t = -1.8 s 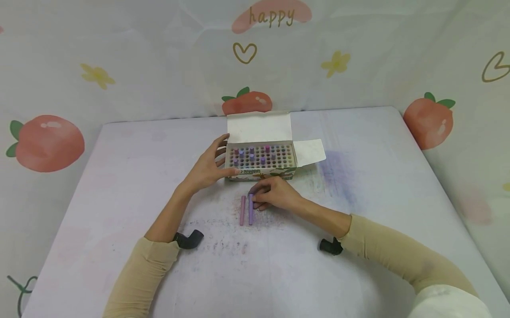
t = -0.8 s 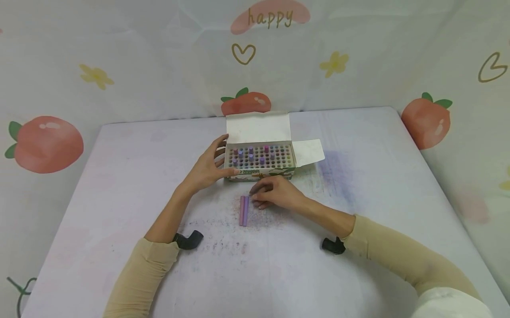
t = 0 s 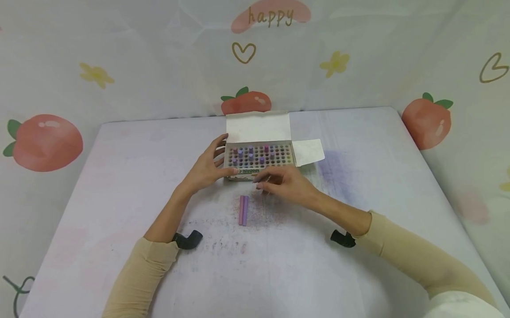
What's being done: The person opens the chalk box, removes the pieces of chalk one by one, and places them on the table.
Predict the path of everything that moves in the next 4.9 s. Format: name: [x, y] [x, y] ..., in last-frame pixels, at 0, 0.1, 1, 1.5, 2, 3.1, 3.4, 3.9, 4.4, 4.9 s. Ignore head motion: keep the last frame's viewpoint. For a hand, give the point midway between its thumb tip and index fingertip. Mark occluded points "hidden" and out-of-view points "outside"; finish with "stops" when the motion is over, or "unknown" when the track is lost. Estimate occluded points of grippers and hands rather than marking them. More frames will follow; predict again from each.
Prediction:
right hand: [254, 186] [256, 184] [273, 154] [274, 153] [269, 157] [272, 153] [270, 153] [274, 145] [276, 145] [272, 156]

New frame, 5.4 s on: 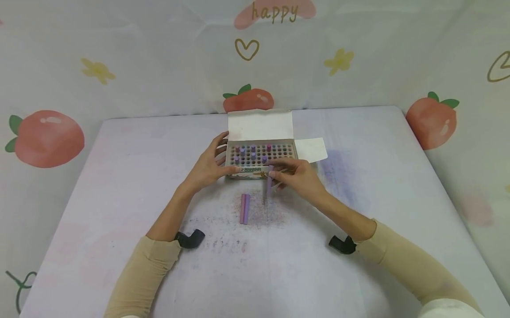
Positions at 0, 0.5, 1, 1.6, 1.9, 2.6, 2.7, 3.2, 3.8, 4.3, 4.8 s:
grayish mauve chalk stick: [269, 180] [263, 192] [257, 202] [253, 209] stops
right hand: [266, 170] [260, 180] [255, 190] [251, 198] [251, 199] [252, 199] [251, 198] [262, 173] [267, 148] [267, 144] [266, 149]

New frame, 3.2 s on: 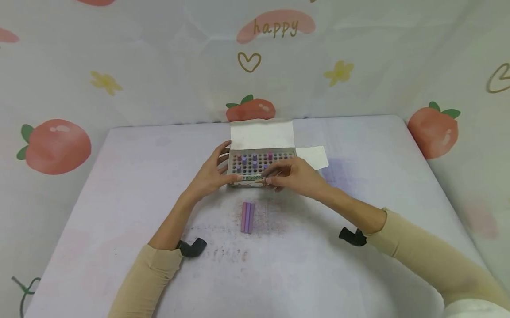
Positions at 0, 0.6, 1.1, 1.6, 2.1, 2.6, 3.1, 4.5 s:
magenta chalk stick: [270, 156] [270, 156] [270, 156] [270, 156] [271, 156] [271, 154] [272, 152] [274, 175]
right hand: [263, 180] [269, 156] [269, 152] [267, 157] [268, 159] [268, 154] [270, 147] [273, 167]

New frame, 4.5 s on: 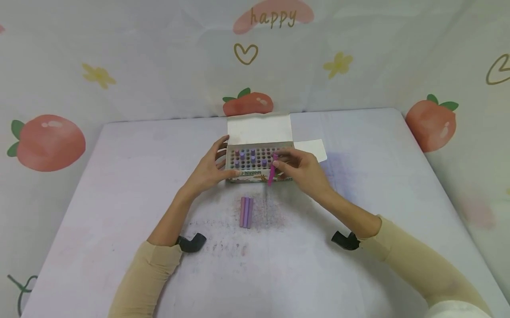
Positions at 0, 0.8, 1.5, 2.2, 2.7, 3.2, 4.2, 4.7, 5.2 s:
magenta chalk stick: [273, 170] [264, 204] [261, 210] [258, 213] stops
right hand: [272, 161] [261, 192] [258, 197] [255, 202] [255, 202] [259, 191] [267, 156] [265, 156] [263, 164]

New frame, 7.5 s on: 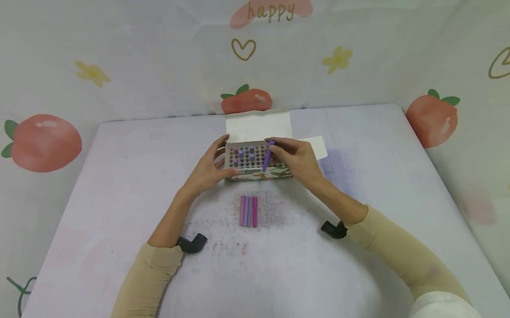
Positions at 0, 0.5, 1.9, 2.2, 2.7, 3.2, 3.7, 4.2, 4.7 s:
deep violet chalk stick: [268, 156] [271, 166] [265, 205] [263, 209] [259, 213] stops
right hand: [267, 144] [269, 154] [262, 192] [260, 197] [257, 201] [256, 201] [257, 197] [259, 182] [260, 160]

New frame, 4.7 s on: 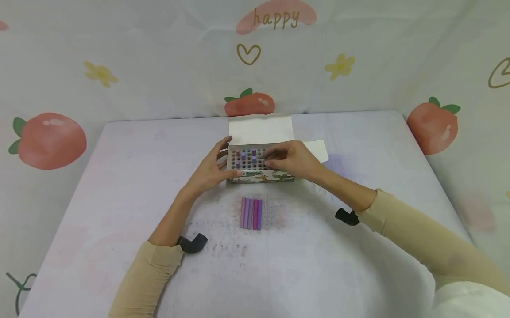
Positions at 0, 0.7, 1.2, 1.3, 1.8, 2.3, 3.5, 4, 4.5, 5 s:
periwinkle chalk stick: [254, 159] [254, 159] [255, 159] [255, 159] [256, 159] [257, 157] [264, 149] [267, 156] [268, 170] [269, 183]
right hand: [262, 162] [255, 159] [251, 163] [251, 163] [252, 161] [253, 157] [262, 139] [263, 145] [264, 160] [265, 172]

